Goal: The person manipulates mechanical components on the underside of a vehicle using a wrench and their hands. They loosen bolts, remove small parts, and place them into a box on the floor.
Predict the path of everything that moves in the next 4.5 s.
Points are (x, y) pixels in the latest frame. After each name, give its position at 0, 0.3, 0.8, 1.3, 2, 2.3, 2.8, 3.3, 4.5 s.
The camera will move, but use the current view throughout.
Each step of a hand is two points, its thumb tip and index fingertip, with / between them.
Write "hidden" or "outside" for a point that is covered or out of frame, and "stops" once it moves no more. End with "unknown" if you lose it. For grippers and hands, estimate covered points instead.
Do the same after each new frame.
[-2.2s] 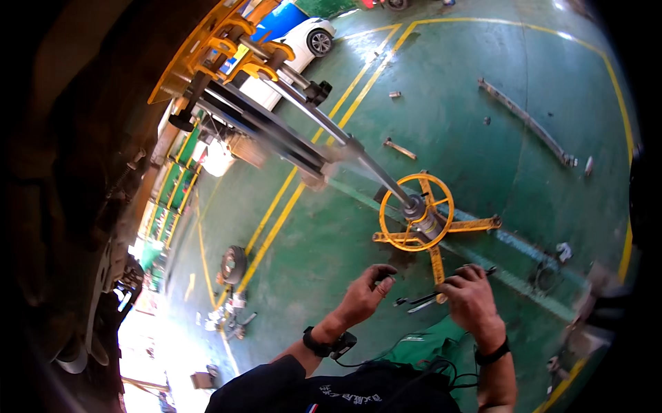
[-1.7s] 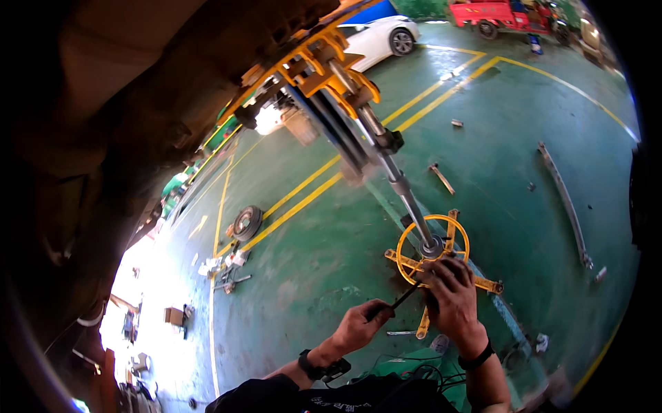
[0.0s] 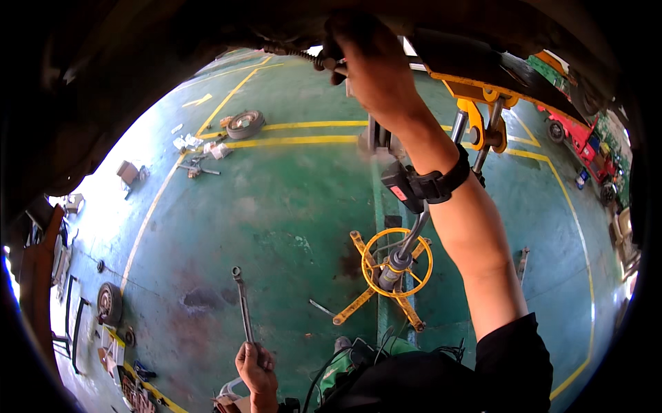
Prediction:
offset ring wrench: (245, 315) (238, 326) (227, 315) (225, 313) (244, 269) (258, 191) (289, 59) (296, 52) (295, 52)
cable end with coil spring: (308, 57) (322, 54) (326, 53) (316, 56) (326, 54) (319, 53) (316, 57) (317, 63) (319, 63)
left hand: (244, 341)/(257, 350) (242, 355)/(254, 362) (237, 347)/(249, 345) (252, 329)/(250, 322) (259, 277)/(259, 298) (275, 211)/(288, 216) (310, 67)/(320, 77) (324, 61)/(337, 66) (324, 64)/(336, 69)
right hand: (338, 24)/(331, 25) (351, 17)/(340, 23) (344, 20)/(339, 25) (344, 71)/(338, 78) (367, 59)/(345, 75) (367, 59)/(349, 69) (359, 58)/(343, 66) (366, 64)/(353, 88) (354, 79)/(353, 102)

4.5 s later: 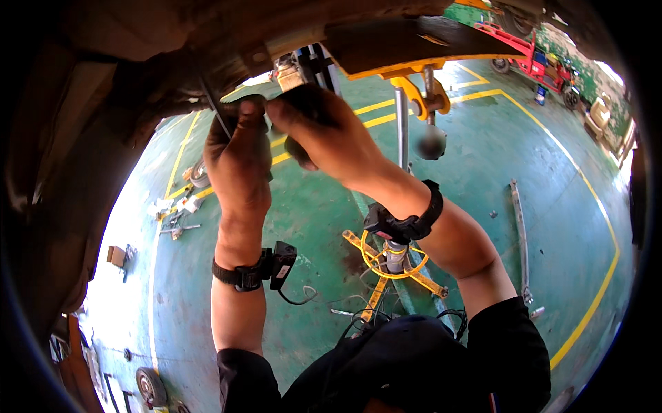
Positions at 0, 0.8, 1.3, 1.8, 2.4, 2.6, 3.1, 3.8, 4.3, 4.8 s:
offset ring wrench: (215, 104) (214, 96) (216, 97) (219, 96) (207, 105) (205, 106) (198, 102) (286, 127) (253, 82) (263, 85)
cable end with coil spring: (240, 105) (235, 103) (236, 104) (238, 103) (227, 94) (225, 94) (245, 87) hidden hidden hidden
left hand: (245, 105)/(258, 104) (242, 100)/(257, 97) (241, 99)/(257, 99) (244, 99)/(259, 98) (239, 98)/(252, 108) (234, 98)/(252, 108) (225, 90)/(242, 97) (241, 118)/(246, 86) (217, 106)/(225, 79) (225, 112)/(227, 83)
right hand: (275, 108)/(284, 128) (281, 93)/(291, 128) (278, 107)/(279, 119) (283, 125)/(280, 112) (276, 94)/(282, 114) (268, 97)/(268, 94) (277, 88)/(279, 91) (273, 98)/(267, 103) (290, 79)/(290, 91) (269, 90)/(265, 99)

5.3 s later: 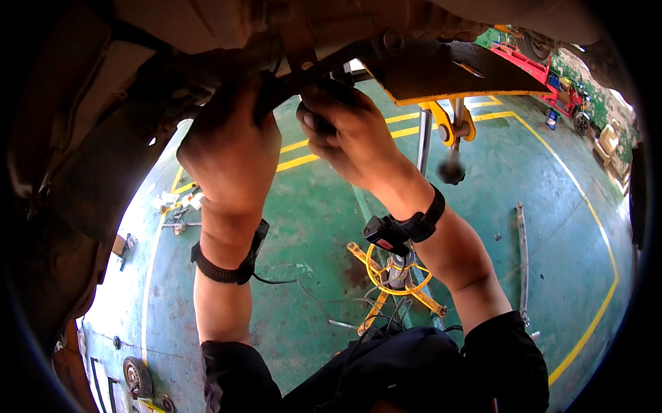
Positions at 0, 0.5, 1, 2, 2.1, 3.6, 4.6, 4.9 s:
offset ring wrench: (295, 82) (294, 82) (292, 83) hidden hidden hidden (270, 76) (270, 75)
left hand: (253, 109)/(260, 80) (249, 111)/(256, 80) (250, 107)/(257, 76) (251, 87)/(266, 55) (251, 86)/(266, 56) unknown
right hand: (310, 92)/(312, 101) (314, 87)/(317, 104) (330, 76)/(323, 88) (328, 70)/(324, 49) (328, 70)/(325, 48) (320, 61)/(323, 59) (317, 63)/(314, 35) (317, 62)/(316, 30)

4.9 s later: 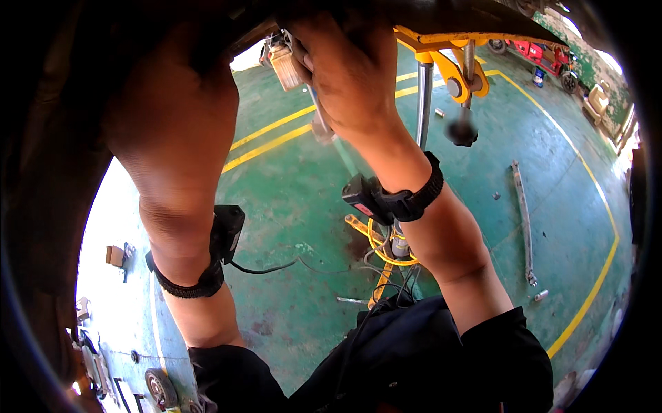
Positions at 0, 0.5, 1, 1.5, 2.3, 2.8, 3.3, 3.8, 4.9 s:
offset ring wrench: (233, 33) hidden hidden hidden hidden (265, 38) (230, 47) (157, 87) (115, 111)
left hand: (210, 50)/(204, 13) (202, 49)/(193, 12) (190, 63)/(162, 35) (222, 33)/outside (246, 29)/(227, 9) (203, 58)/(190, 22) (180, 76)/(164, 44) (142, 103)/(118, 82) (121, 127)/(98, 114)
right hand: outside (317, 5)/outside outside outside (302, 6)/(290, 22) (259, 47)/(261, 28) (251, 46)/(252, 42) (242, 46)/(235, 31) (243, 39)/(226, 40)

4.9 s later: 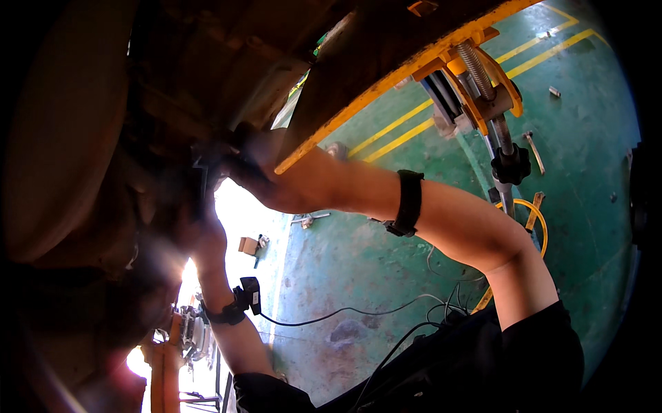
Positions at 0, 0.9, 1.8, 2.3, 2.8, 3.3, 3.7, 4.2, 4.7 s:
offset ring wrench: (203, 186) (190, 197) (200, 187) (201, 175) (198, 194) hidden hidden hidden hidden
left hand: (208, 198)/(192, 188) (206, 191)/(181, 180) (212, 189)/(201, 179) (217, 185)/(198, 173) (215, 189)/(190, 178) (209, 191)/(188, 176) (213, 186)/(180, 168) (213, 182)/(196, 168) (208, 183)/(193, 164)
right hand: (230, 172)/(231, 161) (242, 169)/(235, 159) (268, 170)/(240, 150) (240, 158)/(237, 162) (254, 147)/(251, 135) (251, 134)/(240, 138) (241, 134)/(236, 141) (244, 162)/(231, 126) (236, 148)/(224, 117)

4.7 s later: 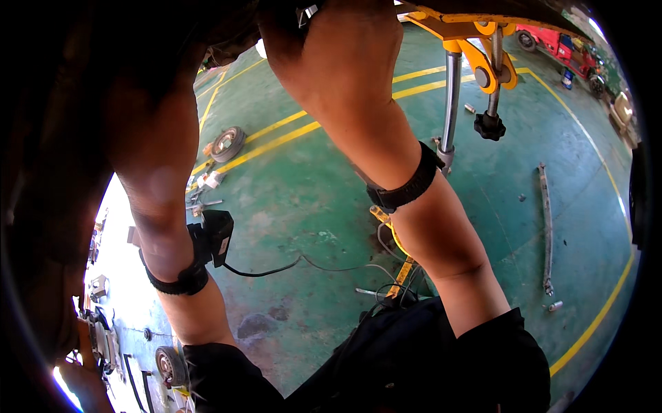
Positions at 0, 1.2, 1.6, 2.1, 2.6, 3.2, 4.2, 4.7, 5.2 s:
left hand: (179, 56)/(164, 31) (189, 52)/(171, 21) (195, 49)/(175, 21) (198, 53)/(181, 28) (193, 54)/(180, 28) outside outside outside outside

